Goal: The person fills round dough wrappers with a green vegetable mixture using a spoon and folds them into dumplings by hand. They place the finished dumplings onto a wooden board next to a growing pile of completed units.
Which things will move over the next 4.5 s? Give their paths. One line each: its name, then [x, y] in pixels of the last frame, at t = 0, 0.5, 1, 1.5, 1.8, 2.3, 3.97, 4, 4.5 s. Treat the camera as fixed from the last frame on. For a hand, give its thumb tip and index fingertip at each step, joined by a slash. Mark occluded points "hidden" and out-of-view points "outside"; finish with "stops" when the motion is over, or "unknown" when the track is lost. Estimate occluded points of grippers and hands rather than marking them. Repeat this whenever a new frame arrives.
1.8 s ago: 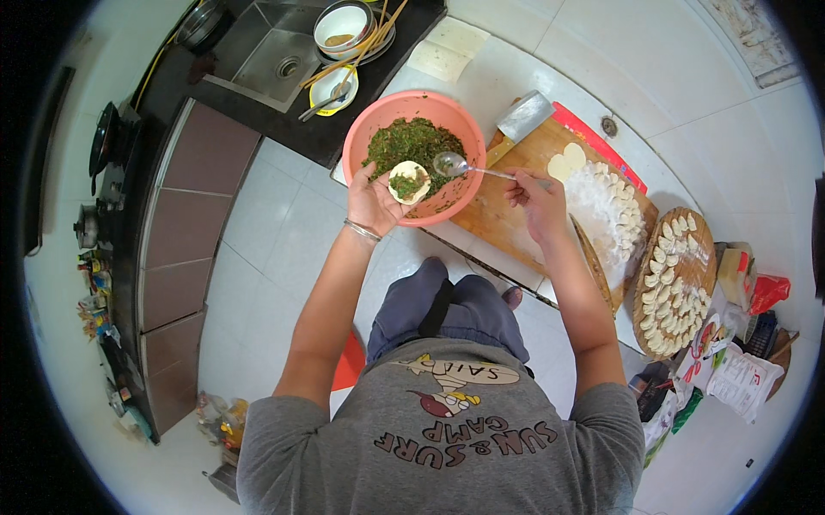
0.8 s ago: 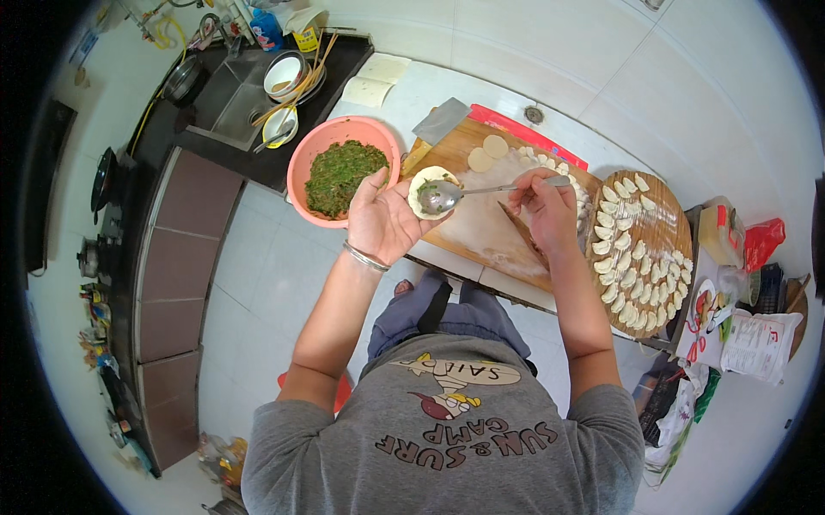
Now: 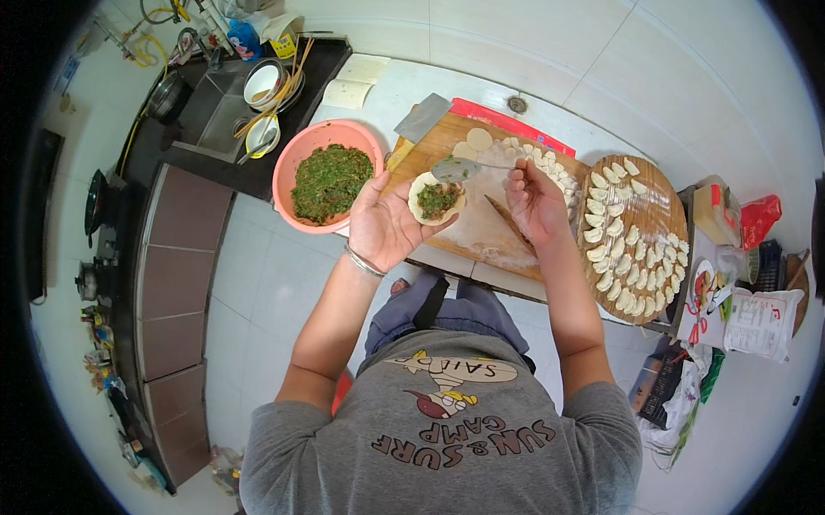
metal spoon: [485, 166] [500, 182] [476, 190] [487, 168] [480, 178] [477, 161] [404, 158] [394, 162] [341, 204]
dough wrapper with green filling: [434, 198] [425, 193] [425, 196] [424, 193] [425, 194] [422, 193] [368, 226] [365, 232] [331, 254]
left hand: [382, 167]/[441, 170] [381, 166]/[431, 164] [402, 177]/[435, 172] [396, 174]/[430, 168] [398, 174]/[433, 169] [396, 175]/[431, 168] [344, 215]/[366, 204] [341, 221]/[363, 211] [311, 247]/[332, 241]
right hand: [533, 164]/[523, 164] [560, 179]/[542, 184] [514, 189]/[501, 197] [546, 157]/[526, 162] [518, 163]/[501, 171] [542, 151]/[523, 157] [440, 153]/[430, 158] [425, 158]/[417, 163] [351, 204]/[349, 204]

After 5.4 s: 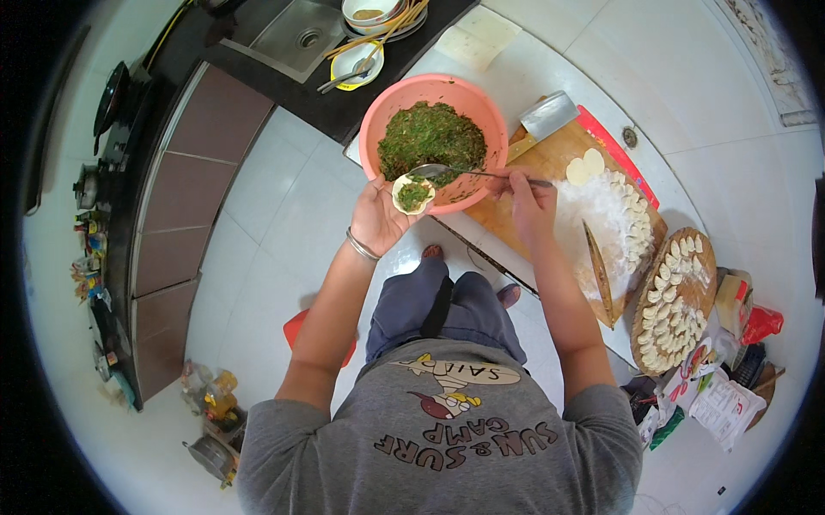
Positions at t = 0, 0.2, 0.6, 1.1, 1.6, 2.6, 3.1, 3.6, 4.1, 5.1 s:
metal spoon: [469, 173] [466, 185] [475, 187] [460, 184] [460, 187] [460, 187] [460, 187] [460, 187] [460, 187] hidden
dough wrapper with green filling: [412, 194] [421, 186] [418, 185] [428, 190] [549, 227] [686, 323] [681, 318] [675, 325] [685, 336] [661, 404]
left hand: [384, 174]/[418, 169] [391, 165]/[427, 161] [390, 162]/[423, 155] [398, 168]/[435, 165] [528, 194]/[562, 203] [681, 289]/[688, 302] [687, 301]/[689, 311] [686, 313]/[683, 319] [695, 323]/[691, 329] [680, 393]/[668, 402]
right hand: [515, 173]/[497, 173] [516, 185]/[497, 183] [526, 189]/[514, 188] [481, 184]/[475, 182] [598, 233]/[579, 219] [689, 345]/[704, 331] [676, 337]/[683, 333] [680, 336]/[685, 333] [690, 344]/[699, 343] [651, 416]/[654, 419]

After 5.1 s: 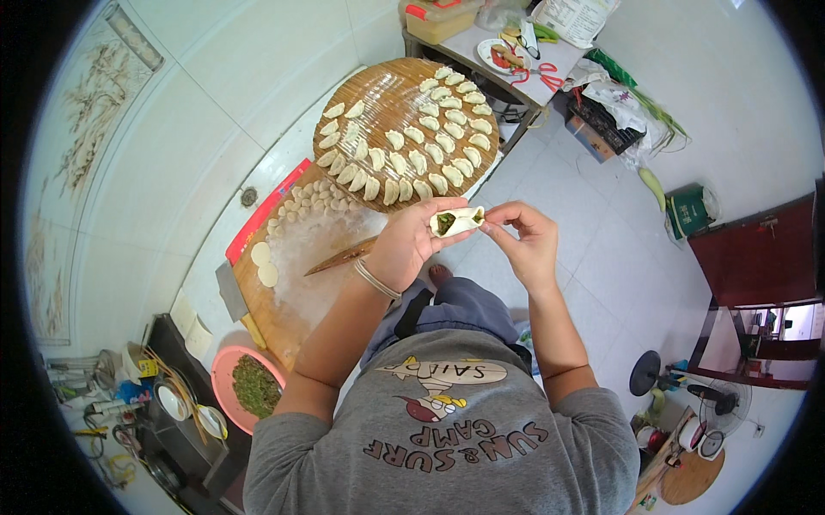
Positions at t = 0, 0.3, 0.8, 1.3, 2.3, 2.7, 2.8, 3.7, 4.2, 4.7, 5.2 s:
dough wrapper with green filling: [458, 221] [458, 220] [462, 215] [457, 213] [444, 211] [443, 215] [442, 216] [448, 208] stops
left hand: [431, 201]/[463, 202] [434, 200]/[463, 199] [442, 196]/[470, 197] [437, 195]/[465, 195] [436, 192]/[458, 193] [436, 195]/[458, 199] [438, 194]/[459, 200] [418, 179]/[463, 175] [424, 185]/[464, 181] [434, 185]/[471, 181] [431, 184]/[465, 176]
right hand: [485, 227]/[490, 222] [487, 224]/[490, 219] [488, 213]/[491, 208] [481, 214]/[482, 201] [463, 219]/[462, 208] [459, 224]/[459, 214] [460, 225]/[461, 215] [463, 209]/[463, 200] [462, 208]/[462, 203] [462, 211]/[461, 205] [460, 201]/[458, 188]

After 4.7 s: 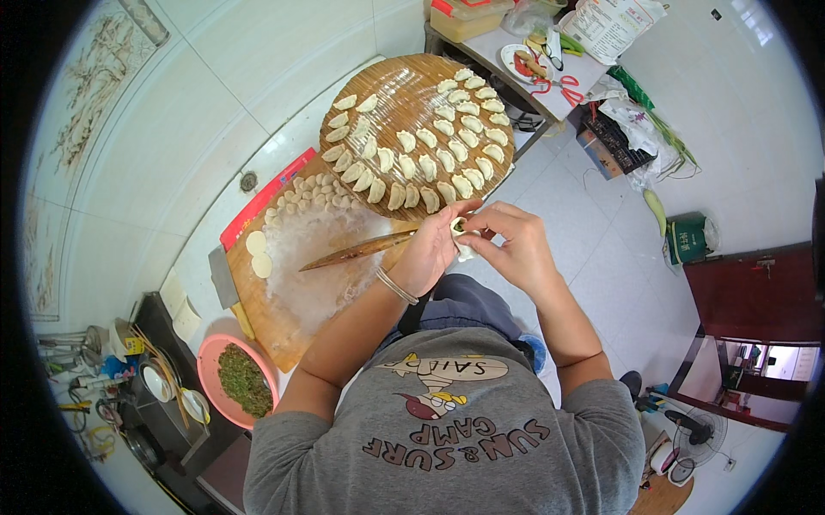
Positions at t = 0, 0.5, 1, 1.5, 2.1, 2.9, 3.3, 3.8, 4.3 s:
dough wrapper with green filling: [462, 238] [462, 235] [456, 231] [453, 235] [459, 236] [450, 218] [435, 201] [431, 199] [437, 203]
left hand: [448, 206]/[485, 203] [444, 204]/[480, 197] [430, 204]/[471, 204] [433, 208]/[471, 209] [435, 203]/[474, 208] [414, 187]/[458, 187] [389, 182]/[441, 172] [386, 186]/[433, 171] [396, 190]/[440, 178]
right hand: [473, 236]/[474, 229] [472, 225]/[472, 210] [466, 220]/[467, 211] [461, 222]/[458, 211] [463, 220]/[458, 206] [468, 204]/[465, 188] [463, 227]/[460, 219] [460, 219]/[461, 207] [458, 220]/[461, 210]

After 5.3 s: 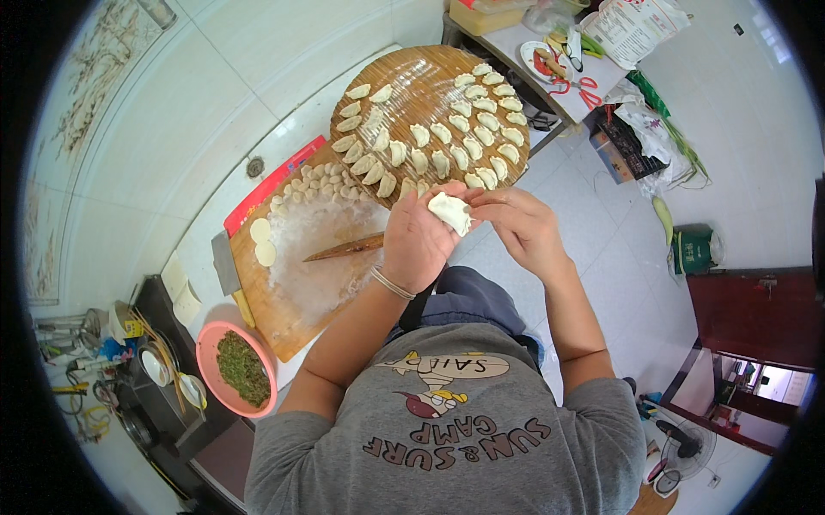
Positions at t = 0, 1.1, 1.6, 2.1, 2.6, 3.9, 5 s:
dough wrapper with green filling: [450, 212] [460, 223] [464, 229] [463, 234] [462, 240] [434, 152] [354, 122]
left hand: [409, 188]/[460, 185] [439, 195]/[475, 193] [450, 198]/[480, 196] [447, 199]/[483, 205] [447, 199]/[484, 217] [415, 162]/[438, 167] [273, 257]/[259, 263]
right hand: [487, 218]/[481, 210] [482, 225]/[476, 211] [481, 221]/[477, 213] [481, 220]/[479, 216] [483, 228]/[477, 216] [432, 148]/[436, 141] [330, 220]/[329, 214]

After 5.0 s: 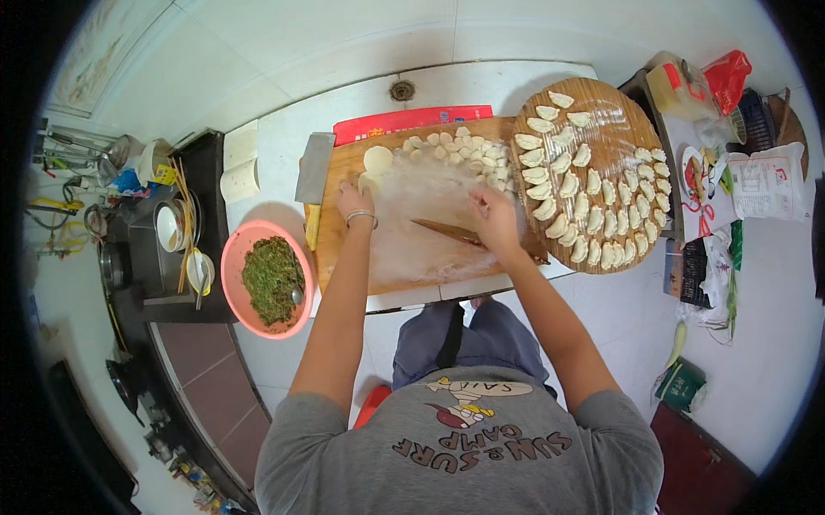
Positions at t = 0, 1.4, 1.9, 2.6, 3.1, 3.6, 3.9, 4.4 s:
metal spoon: [297, 291] [307, 270] [300, 290] [298, 302] [296, 301] [277, 307] [283, 301] [291, 299]
round dough wrapper: [369, 183] [277, 362] [267, 356] [268, 354] [262, 348] [255, 329] stops
left hand: [370, 187]/[351, 183] [286, 355]/[284, 341] [270, 352]/[273, 339] [270, 351]/[272, 337] [261, 347]/[264, 335] [241, 324]/[255, 303] [238, 322]/[255, 300] [241, 316]/[260, 298]
right hand: [475, 204]/[476, 196] [302, 243]/[304, 241] [306, 284]/[308, 281] [304, 308]/[302, 303] [307, 300]/[310, 300] [287, 308]/[292, 309] [296, 300]/[292, 299] [307, 298]/[295, 295]

